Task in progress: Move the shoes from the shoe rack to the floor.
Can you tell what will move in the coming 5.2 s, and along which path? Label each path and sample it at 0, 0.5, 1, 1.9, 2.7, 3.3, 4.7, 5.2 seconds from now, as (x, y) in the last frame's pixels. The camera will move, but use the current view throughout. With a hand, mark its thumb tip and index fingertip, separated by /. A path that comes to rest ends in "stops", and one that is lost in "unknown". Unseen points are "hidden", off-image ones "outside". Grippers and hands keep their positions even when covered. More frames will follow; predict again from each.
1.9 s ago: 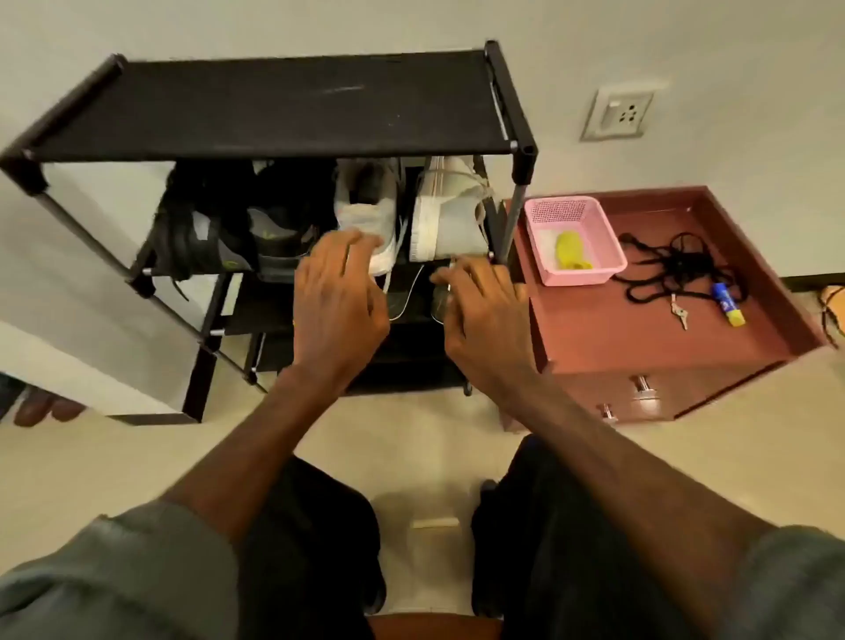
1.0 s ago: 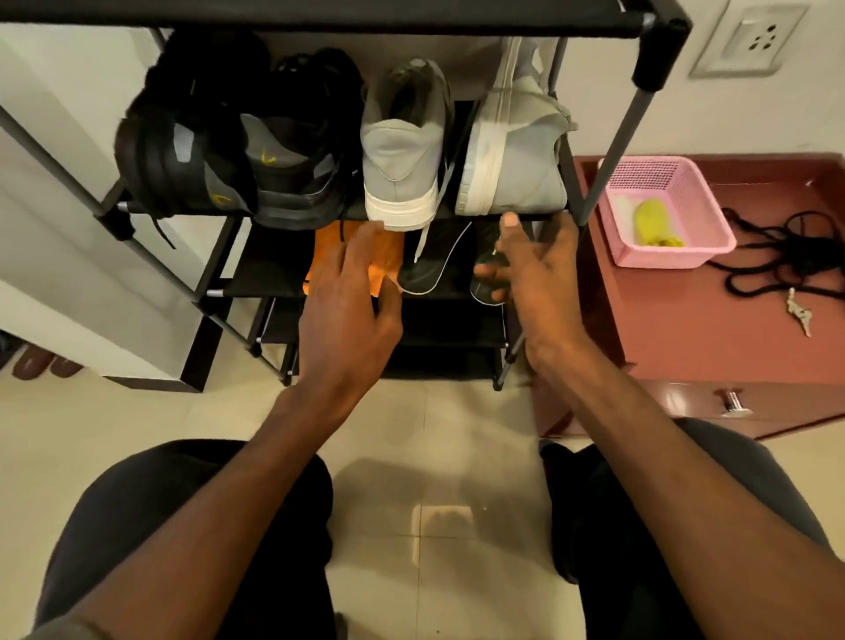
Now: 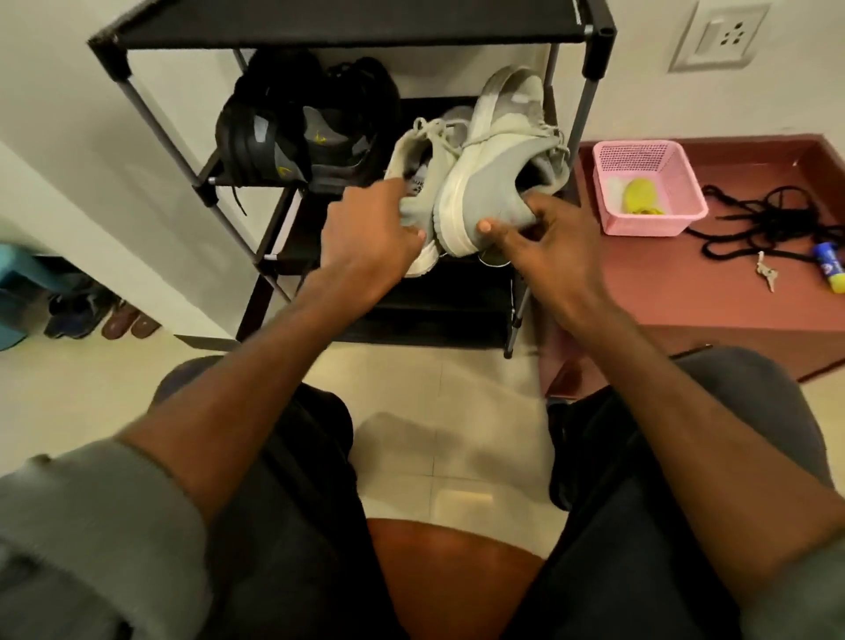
grey and white sneaker: (422, 178) (404, 349) (445, 375) (439, 399) stops
grey and white sneaker: (499, 161) (466, 336) (485, 373) (478, 400) (483, 410) stops
black sneaker: (261, 125) (261, 125) hidden hidden (244, 97) (243, 99) (329, 383) (340, 386)
black sneaker: (349, 121) (349, 121) hidden hidden (332, 124) (347, 122) (382, 378) (392, 383)
left hand: (425, 232)/(408, 214) (411, 396)/(392, 383) (438, 401)/(431, 385) (450, 392)/(443, 379) (275, 197)/(283, 132) (261, 170)/(253, 112) (348, 408)/(321, 398) (368, 433)/(346, 423)
right hand: (485, 220)/(503, 229) (465, 398)/(489, 398) (483, 396)/(494, 390) (473, 389)/(481, 376) (331, 161)/(337, 90) (331, 150)/(359, 110) (388, 400)/(382, 385) (397, 443)/(391, 413)

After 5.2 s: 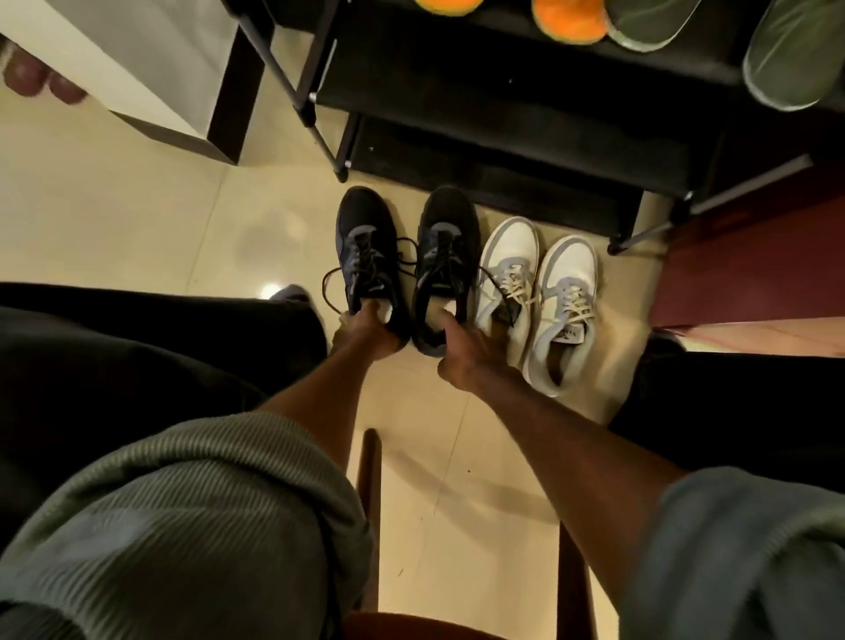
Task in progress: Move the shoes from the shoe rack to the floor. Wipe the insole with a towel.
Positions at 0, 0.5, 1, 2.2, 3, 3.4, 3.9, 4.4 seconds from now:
black sneaker: (370, 261) (397, 288) stops
black sneaker: (445, 267) (448, 289) stops
orange insole: (449, 7) (449, 7) outside (700, 81) (783, 161) outside outside outside
left hand: (403, 336)/(372, 309) (485, 186)/(473, 201) outside/(416, 22) (788, 399)/(745, 370) unknown
right hand: (443, 363)/(439, 314) (565, 259)/(557, 205) (681, 45)/(665, 22) (819, 193)/(827, 181) outside outside outside outside

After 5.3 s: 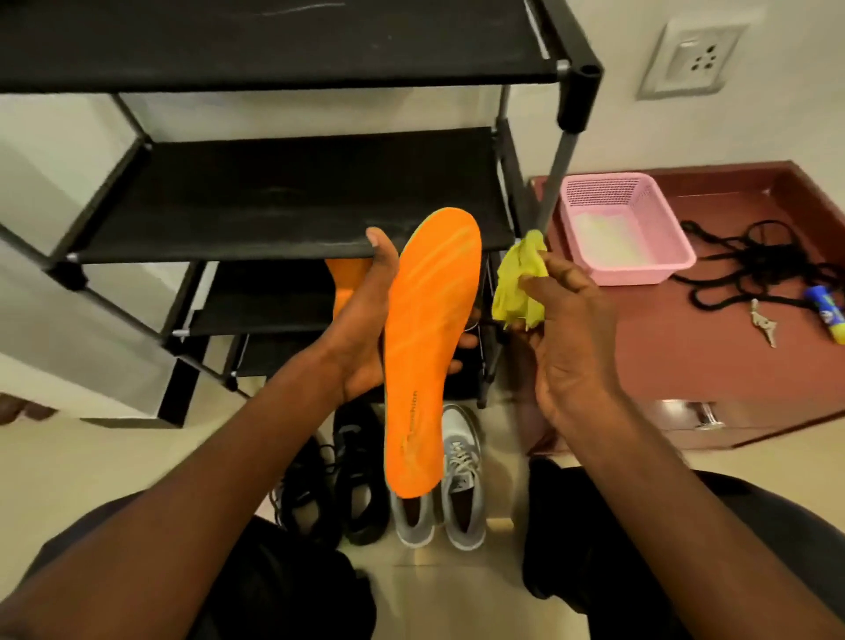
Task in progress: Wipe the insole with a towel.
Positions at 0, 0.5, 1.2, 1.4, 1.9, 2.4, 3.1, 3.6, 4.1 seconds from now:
orange insole: (425, 346) (399, 370) (412, 386) (396, 382) (417, 382) (410, 386) (407, 378) (408, 364) (410, 355)
yellow cloth: (520, 280) (431, 269) (435, 269) (419, 288) (458, 277) (442, 304) (447, 281) (451, 280) (460, 291)
left hand: (380, 235)/(460, 287) (371, 259)/(428, 283) (393, 268)/(438, 291) (389, 271)/(431, 298) (411, 263)/(450, 296) (413, 268)/(446, 302) (396, 259)/(443, 283) (383, 242)/(398, 232) (431, 280)/(438, 281)
right hand: (523, 281)/(525, 257) (415, 272)/(416, 245) (434, 279)/(430, 265) (415, 295)/(411, 283) (443, 275)/(444, 267) (425, 298)/(420, 291) (427, 276)/(434, 263) (459, 261)/(447, 249) (470, 258)/(460, 256)

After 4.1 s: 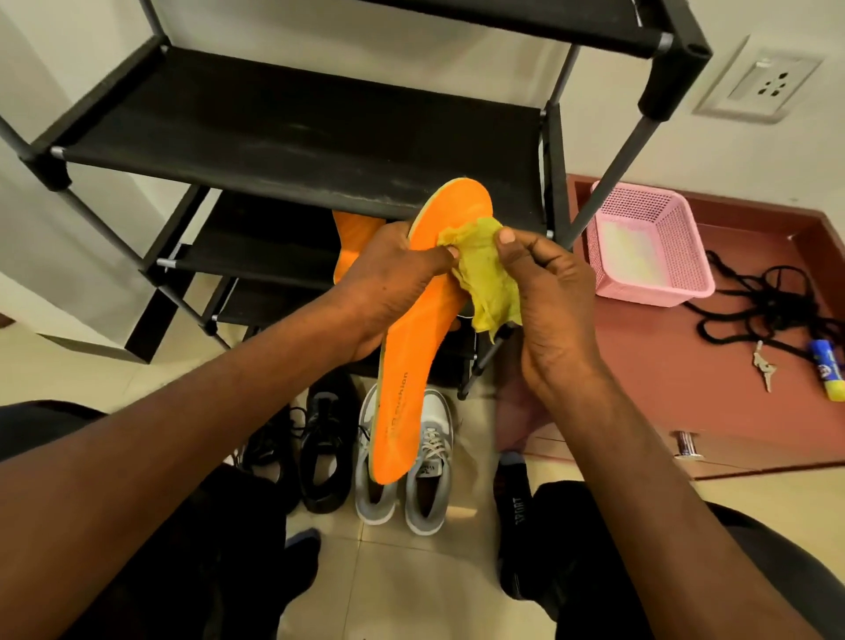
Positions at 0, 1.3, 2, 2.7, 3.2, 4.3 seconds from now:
orange insole: (419, 330) (416, 356) (434, 355) (400, 345) (405, 354) (402, 363)
yellow cloth: (485, 273) (481, 269) (479, 272) (458, 267) (485, 248) (459, 238)
left hand: (458, 255)/(463, 258) (451, 183)/(459, 230) (444, 238)/(443, 250) (424, 216)/(460, 253) (431, 231)/(472, 258) (441, 234)/(477, 269)
right hand: (503, 240)/(493, 235) (479, 243)/(481, 230) (492, 250)/(505, 236) (441, 268)/(443, 260) (478, 250)/(480, 241) (458, 260)/(453, 239)

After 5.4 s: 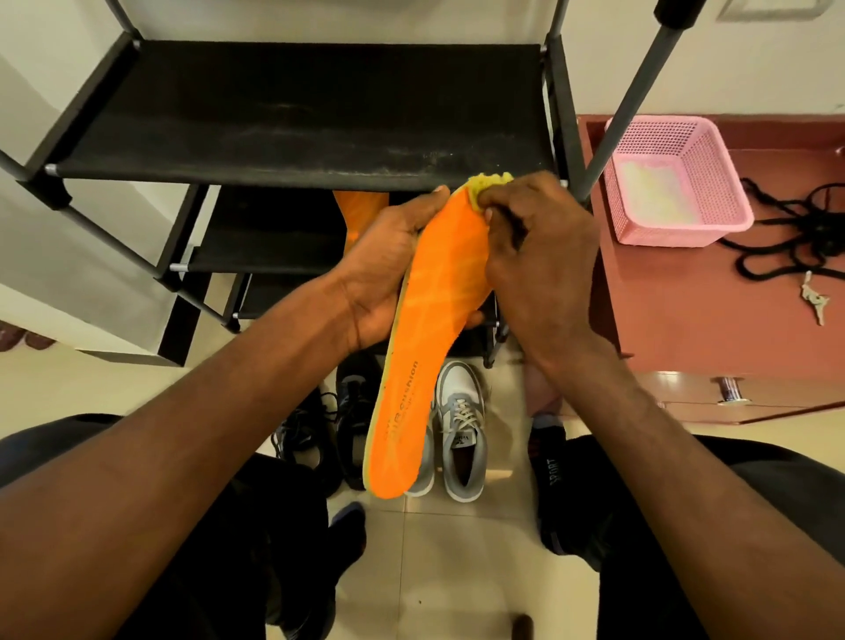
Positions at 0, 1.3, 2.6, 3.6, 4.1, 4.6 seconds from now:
orange insole: (425, 339) (414, 326) (429, 341) (439, 338) (424, 332) (417, 324)
yellow cloth: (487, 189) (477, 222) (476, 204) (485, 202) (487, 223) (430, 223)
left hand: (442, 194)/(486, 227) (414, 176)/(456, 217) (446, 216)/(483, 244) (435, 211)/(477, 235) (429, 207)/(477, 241) (426, 204)/(473, 233)
right hand: (497, 207)/(485, 194) (483, 239)/(470, 226) (476, 217)/(466, 210) (484, 209)/(474, 203) (492, 205)/(484, 196) (435, 233)/(430, 221)

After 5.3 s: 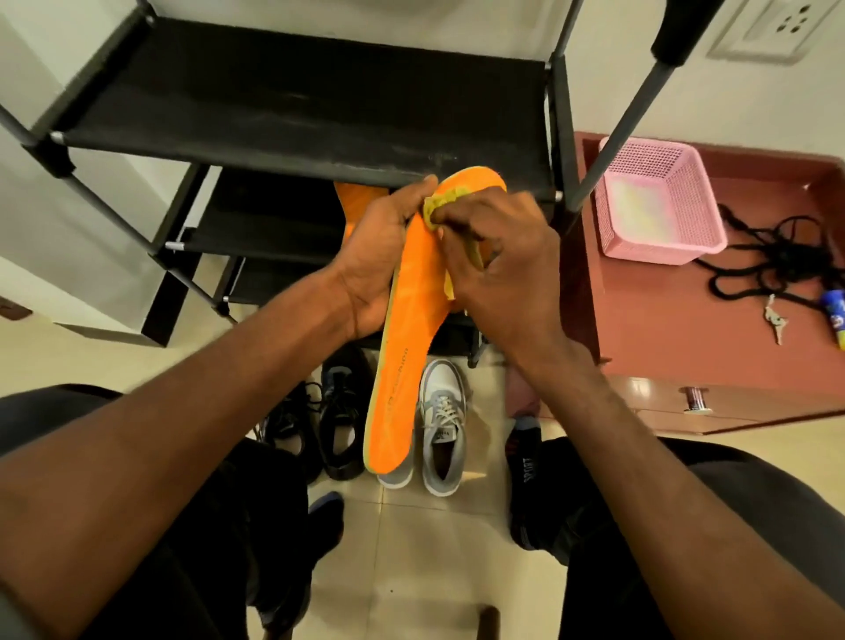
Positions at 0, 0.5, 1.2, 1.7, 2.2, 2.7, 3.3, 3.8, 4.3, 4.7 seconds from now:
orange insole: (416, 317) (423, 329) (414, 326) (408, 326) (416, 316) (405, 322) (406, 318) (419, 321) (432, 330) (416, 323)
yellow cloth: (444, 211) (497, 187) (493, 192) (446, 220) (490, 199) (429, 231) (403, 247) (453, 217) (494, 187) (426, 236)
left hand: (432, 187)/(479, 223) (446, 200)/(483, 229) (437, 197)/(469, 227) (434, 191)/(483, 230) (425, 178)/(464, 209) (420, 193)/(471, 225) (418, 190)/(466, 227) (427, 188)/(475, 220) (445, 193)/(489, 219) (427, 185)/(475, 224)
right hand: (445, 224)/(443, 210) (496, 195)/(494, 185) (493, 195)/(488, 184) (448, 234)/(443, 223) (492, 212)/(486, 198) (431, 247)/(425, 238) (403, 262)/(396, 254) (454, 234)/(449, 224) (497, 199)/(493, 186) (433, 255)/(425, 240)

